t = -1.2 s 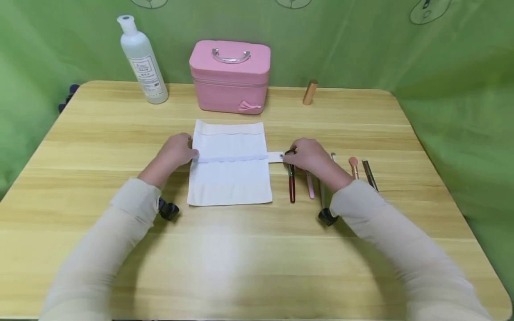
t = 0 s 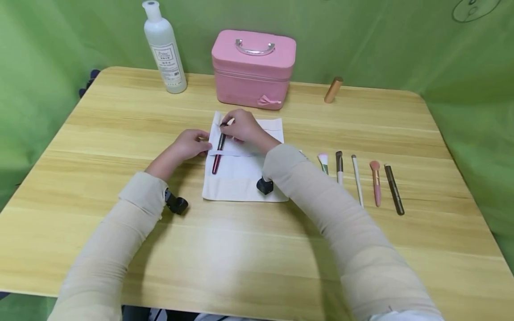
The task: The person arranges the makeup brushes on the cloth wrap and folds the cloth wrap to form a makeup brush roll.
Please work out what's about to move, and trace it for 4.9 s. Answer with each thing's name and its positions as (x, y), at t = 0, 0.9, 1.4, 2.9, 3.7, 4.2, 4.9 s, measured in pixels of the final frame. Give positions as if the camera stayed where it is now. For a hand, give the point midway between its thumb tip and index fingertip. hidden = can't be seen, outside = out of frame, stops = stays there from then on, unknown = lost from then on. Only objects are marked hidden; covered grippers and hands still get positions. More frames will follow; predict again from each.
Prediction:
large brush with dark red handle: (220, 147) (218, 161) stops
pink brush with white bristles: (325, 171) (325, 171) (325, 171) (329, 178) (315, 155) (264, 138) (247, 130)
right hand: (234, 128) (245, 129) (308, 143) (335, 172) (323, 146) (279, 128) (263, 124)

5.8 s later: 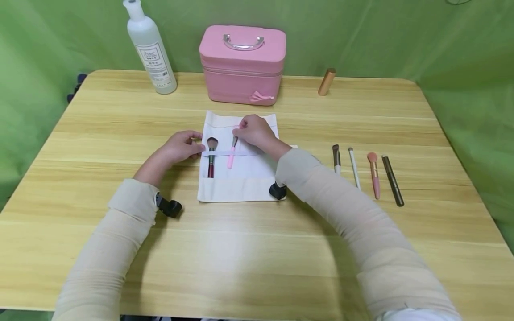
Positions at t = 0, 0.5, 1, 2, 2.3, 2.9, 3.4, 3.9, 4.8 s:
pink brush with white bristles: (234, 147) (232, 160) stops
angled brush with beige handle: (338, 169) (338, 169) (338, 169) (338, 176) (336, 175) (330, 170) (294, 146) (257, 122) (243, 153)
right hand: (250, 133) (246, 142) (255, 139) (345, 154) (345, 156) (341, 141) (308, 119) (279, 98) (255, 134)

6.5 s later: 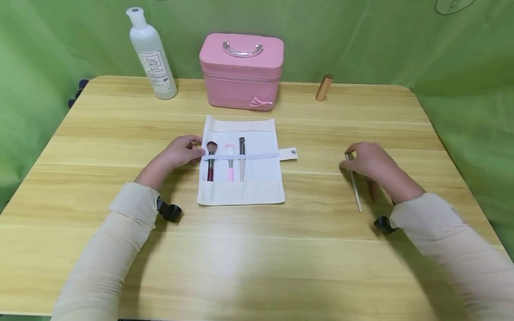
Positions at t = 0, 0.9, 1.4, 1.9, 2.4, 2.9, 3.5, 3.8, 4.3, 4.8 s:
thin white brush: (353, 182) (325, 167) (282, 135) (265, 127) (258, 142) (254, 157) stops
rose brush with orange bristles: (372, 187) (372, 187) (372, 187) (372, 187) (372, 187) (372, 187) (372, 187) (372, 187) (372, 187) (361, 175)
right hand: (355, 158) (332, 142) (299, 111) (286, 106) (273, 121) (260, 138) (262, 142) (282, 142) (358, 147) (374, 167)

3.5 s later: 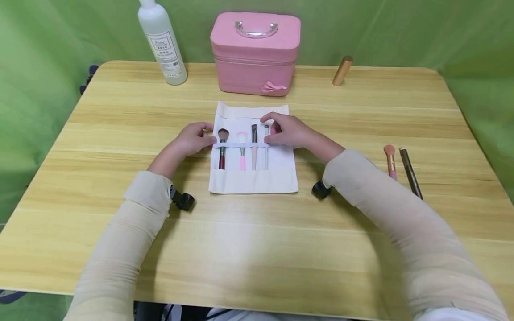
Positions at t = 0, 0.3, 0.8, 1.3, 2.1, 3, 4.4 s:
rose brush with orange bristles: (391, 166) (391, 166) (391, 166) (394, 169) (384, 163) (305, 116) (276, 133)
right hand: (275, 131) (296, 131) (379, 137) (396, 158) (386, 153) (317, 102) (285, 121)

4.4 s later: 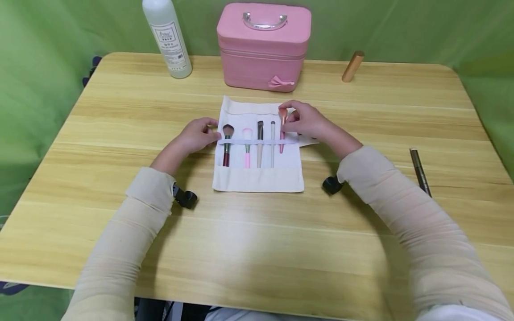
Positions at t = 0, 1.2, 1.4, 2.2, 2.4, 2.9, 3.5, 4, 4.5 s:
rose brush with orange bristles: (283, 130) (282, 149) stops
black brush with white tip: (420, 173) (420, 173) (420, 173) (427, 177) (430, 179) (403, 158) (324, 104) (299, 110) (297, 113)
right hand: (292, 119) (296, 124) (324, 114) (428, 155) (426, 157) (398, 135) (337, 78) (313, 86) (312, 91)

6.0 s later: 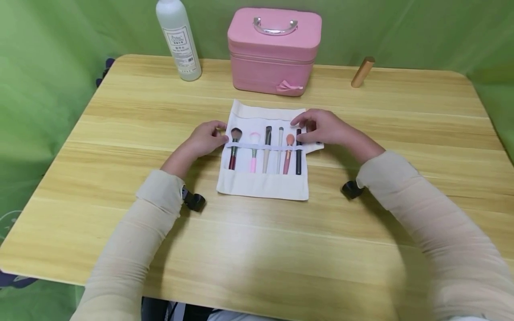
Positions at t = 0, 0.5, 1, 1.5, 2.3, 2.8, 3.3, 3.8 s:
white cloth brush wrap: (266, 152) (266, 151) (267, 152) (269, 153) (297, 159) (298, 161) (298, 157) (298, 154)
black brush with white tip: (299, 152) (304, 130) stops
left hand: (242, 133) (241, 133) (237, 118) (239, 122) (260, 195) (276, 193) (272, 187) (274, 169)
right hand: (307, 132) (310, 129) (307, 178) (313, 198) (360, 152) (349, 185) (351, 190) (352, 175)

